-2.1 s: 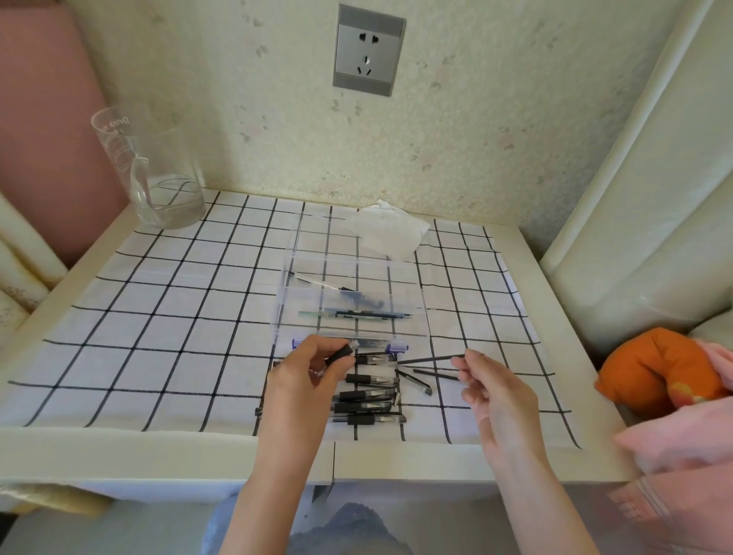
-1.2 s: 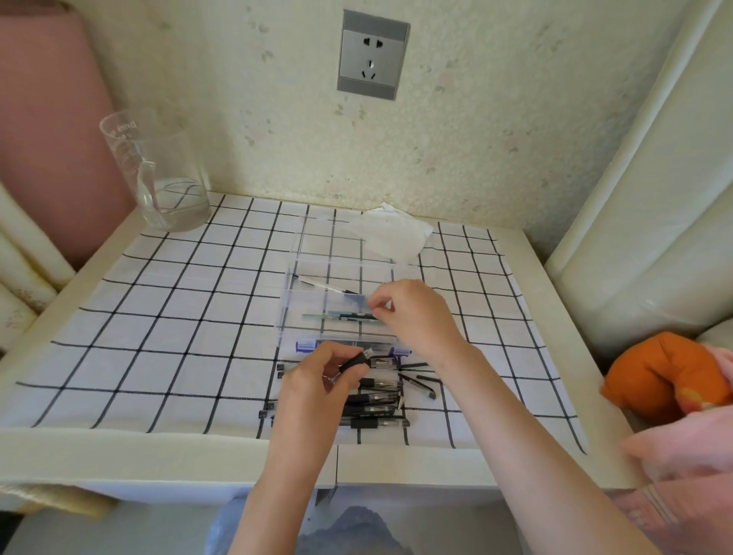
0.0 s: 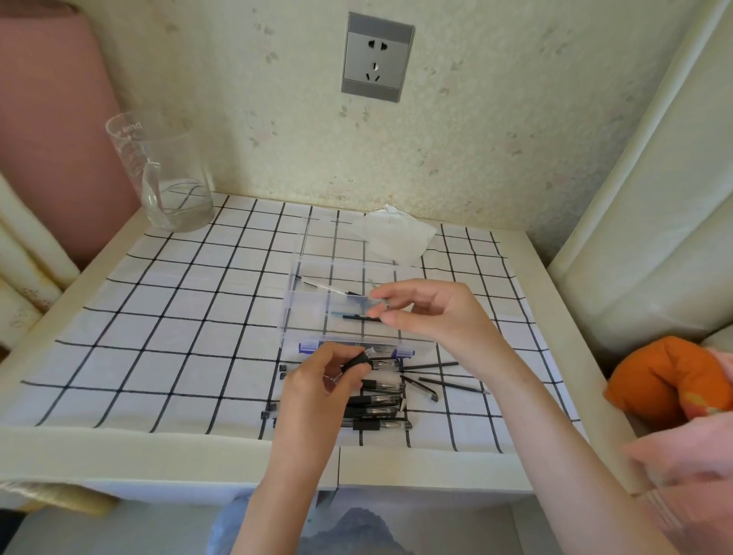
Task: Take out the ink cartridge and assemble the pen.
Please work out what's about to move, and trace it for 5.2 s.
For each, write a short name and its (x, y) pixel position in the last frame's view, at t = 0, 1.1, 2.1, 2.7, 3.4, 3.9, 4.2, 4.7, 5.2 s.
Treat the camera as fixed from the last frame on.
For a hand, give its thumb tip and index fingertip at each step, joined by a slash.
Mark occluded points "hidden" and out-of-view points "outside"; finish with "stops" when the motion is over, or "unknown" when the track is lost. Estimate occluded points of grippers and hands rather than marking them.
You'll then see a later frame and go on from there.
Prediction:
pale green ink cartridge: (383, 303) (394, 318) (369, 337) (371, 338) (373, 339) (376, 337) (376, 339) hidden hidden
silver pen tip cone: hidden hidden hidden (400, 394) (406, 368) (388, 323) (385, 330) (370, 345) hidden
right hand: (381, 316)/(371, 299) (398, 298)/(392, 308) (393, 400)/(404, 397) (394, 389)/(399, 382) (414, 368)/(400, 357) (394, 323)/(386, 316) (387, 325)/(379, 311) (367, 337)/(364, 333) (371, 344)/(365, 342)

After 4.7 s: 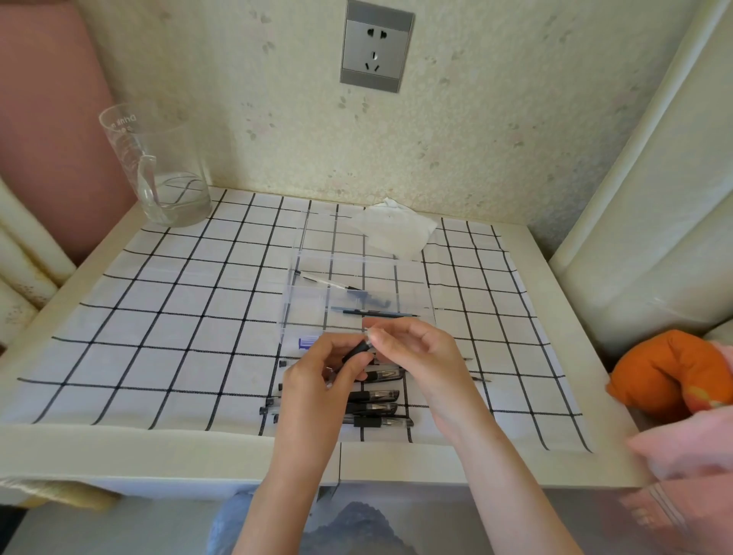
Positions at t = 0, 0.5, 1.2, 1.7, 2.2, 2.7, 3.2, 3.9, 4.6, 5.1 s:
clear gel pen with black grip: (352, 354) (353, 354) (353, 356) (354, 354) (355, 353) (357, 351) (359, 351) (366, 354) (365, 347) (368, 347)
silver pen tip cone: (371, 340) hidden hidden (375, 342) (378, 338) (377, 337) (377, 338) (385, 330) (392, 322) (394, 320)
clear pen cap with black clip: hidden hidden hidden hidden hidden hidden hidden hidden (425, 376) (429, 324)
left hand: (369, 353)/(372, 340) (372, 352)/(376, 339) (374, 354)/(378, 340) (375, 354)/(379, 339) (374, 353)/(378, 338) (375, 350)/(378, 338) (377, 351)/(380, 338) (384, 356)/(386, 334) (369, 349)/(378, 340) (371, 350)/(384, 343)
right hand: (368, 332)/(365, 328) (372, 339)/(365, 337) (370, 341)/(370, 331) (376, 339)/(367, 332) (379, 335)/(368, 325) (381, 334)/(377, 329) (379, 330)/(369, 324) (386, 329)/(382, 331) (414, 385)/(418, 369) (440, 317)/(430, 317)

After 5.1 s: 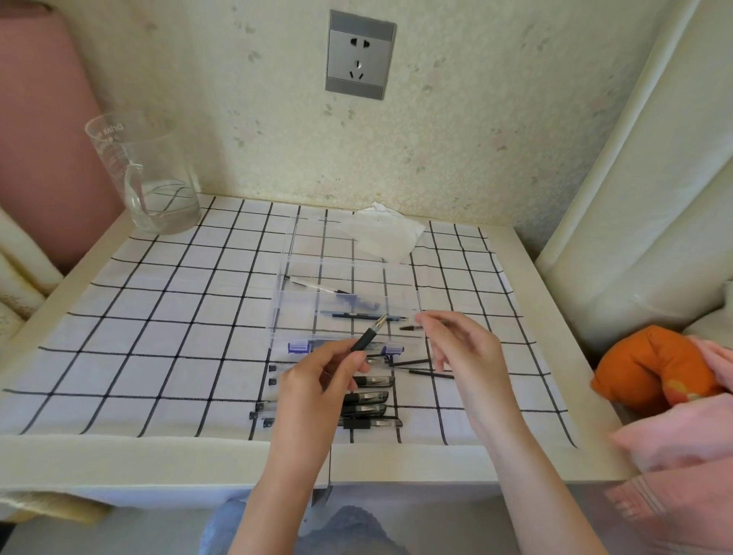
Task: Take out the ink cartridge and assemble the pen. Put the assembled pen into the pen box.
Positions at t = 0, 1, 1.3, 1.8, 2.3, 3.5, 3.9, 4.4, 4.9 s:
clear gel pen with black grip: (354, 349) (356, 355) (359, 353) (374, 259) (332, 281) stops
clear pen cap with black clip: (413, 325) (385, 329) (389, 329) (408, 251) (369, 281) stops
clear gel pen with black grip: (348, 399) (348, 399) (348, 399) (348, 399) (344, 397) (345, 369) (343, 372) (337, 359) (349, 364)
clear pen cap with black clip: (373, 397) (373, 397) (373, 397) (373, 397) (372, 397) (370, 351) (373, 349) (383, 398) (380, 387)
silver pen tip cone: hidden hidden hidden hidden hidden hidden hidden (361, 343) (377, 351)
left hand: (358, 352)/(371, 345) (361, 356)/(374, 347) (363, 355)/(378, 349) (336, 355)/(342, 338) (353, 383)/(362, 369) (366, 358)/(375, 342) (372, 361)/(377, 343) (350, 355)/(362, 348) (372, 365)/(385, 343)
right hand: (425, 318)/(416, 319) (383, 313)/(374, 324) (386, 315)/(375, 326) (416, 239)/(407, 243) (381, 272)/(370, 267) (375, 344)/(360, 346) (369, 344)/(362, 346) (377, 395)/(380, 387) (378, 344)/(376, 347)

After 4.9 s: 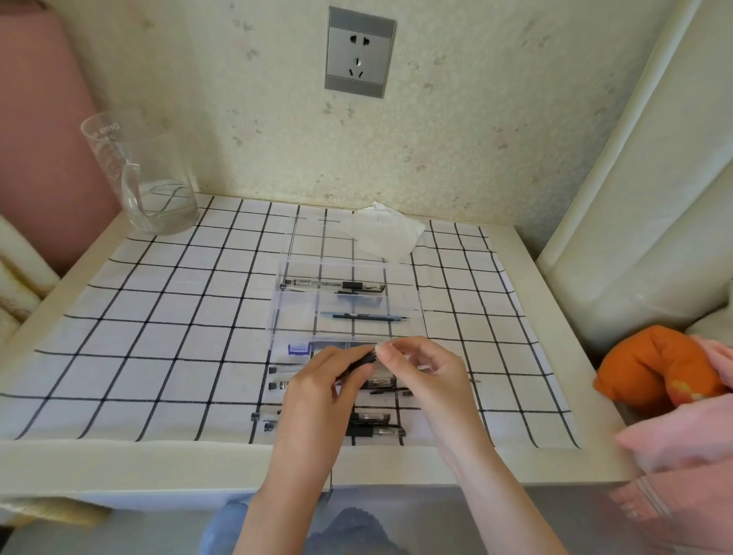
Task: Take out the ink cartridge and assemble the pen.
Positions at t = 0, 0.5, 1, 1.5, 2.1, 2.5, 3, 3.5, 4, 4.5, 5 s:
silver pen tip cone: (379, 352) (374, 343) (374, 341) (375, 342) (376, 342) (374, 344) (410, 374) (403, 401) stops
black ink cartridge: hidden hidden hidden hidden hidden hidden (374, 337) (377, 342) (384, 346) (387, 349) (397, 347)
right hand: (380, 346)/(378, 349) (374, 334)/(367, 333) (373, 336)/(366, 337) (371, 331)/(362, 330) (374, 333)/(363, 329) (375, 333)/(366, 337) (405, 380)/(403, 370) (401, 413)/(392, 394) (407, 402)/(396, 396) (407, 396)/(403, 382) (416, 337)/(411, 338)

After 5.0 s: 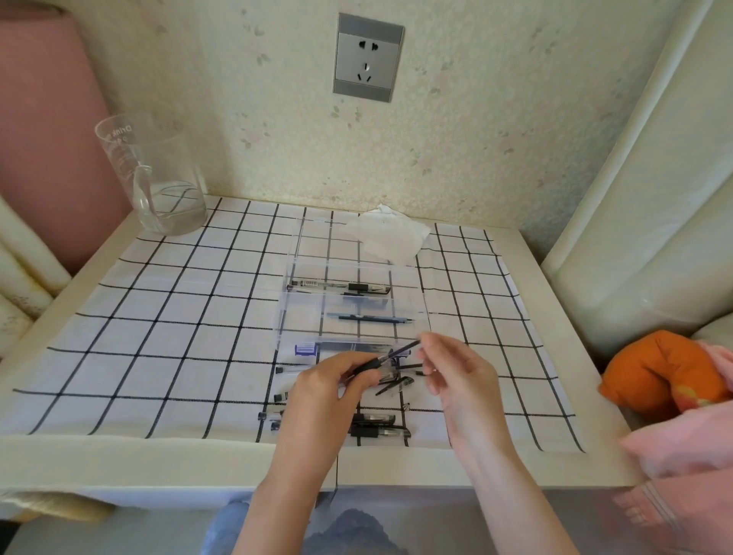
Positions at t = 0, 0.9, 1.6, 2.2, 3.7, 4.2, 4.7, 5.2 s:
clear gel pen with black grip: (359, 368) (346, 361) (349, 364) (351, 363) (347, 362) stops
black ink cartridge: (368, 318) (368, 318) (363, 324) (388, 291) (419, 316) (416, 319) (418, 316) (369, 341)
left hand: (378, 372)/(387, 355) (362, 361)/(364, 346) (366, 364)/(368, 347) (367, 364)/(369, 346) (363, 363)/(367, 349) (366, 362)/(370, 347) (364, 360)/(369, 348) (363, 357)/(373, 345)
right hand: (422, 338)/(417, 339) (457, 350)/(454, 340) (384, 317)/(375, 324) (391, 285)/(371, 281) (429, 295)/(406, 316) (422, 300)/(402, 319) (431, 297)/(408, 316) (375, 329)/(365, 336)

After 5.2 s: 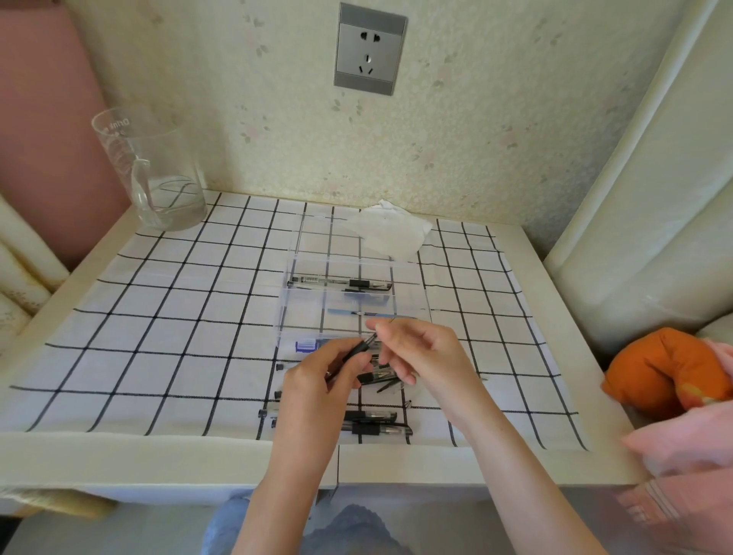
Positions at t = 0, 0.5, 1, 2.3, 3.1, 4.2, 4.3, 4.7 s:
silver pen tip cone: (409, 403) (410, 404) (409, 323) (375, 341) (379, 339) (379, 344) (380, 346) (377, 334)
left hand: (365, 354)/(374, 342) (364, 354)/(371, 343) (369, 357)/(374, 344) (371, 358)/(380, 342) (371, 358)/(379, 342) (381, 358)/(388, 342) (380, 359)/(390, 344) (368, 354)/(377, 345)
right hand: (377, 326)/(366, 333) (407, 414)/(407, 397) (412, 325)/(405, 322) (378, 339)/(371, 337) (380, 337)/(372, 330) (384, 340)/(375, 337) (382, 339)/(379, 341) (393, 386)/(390, 376)

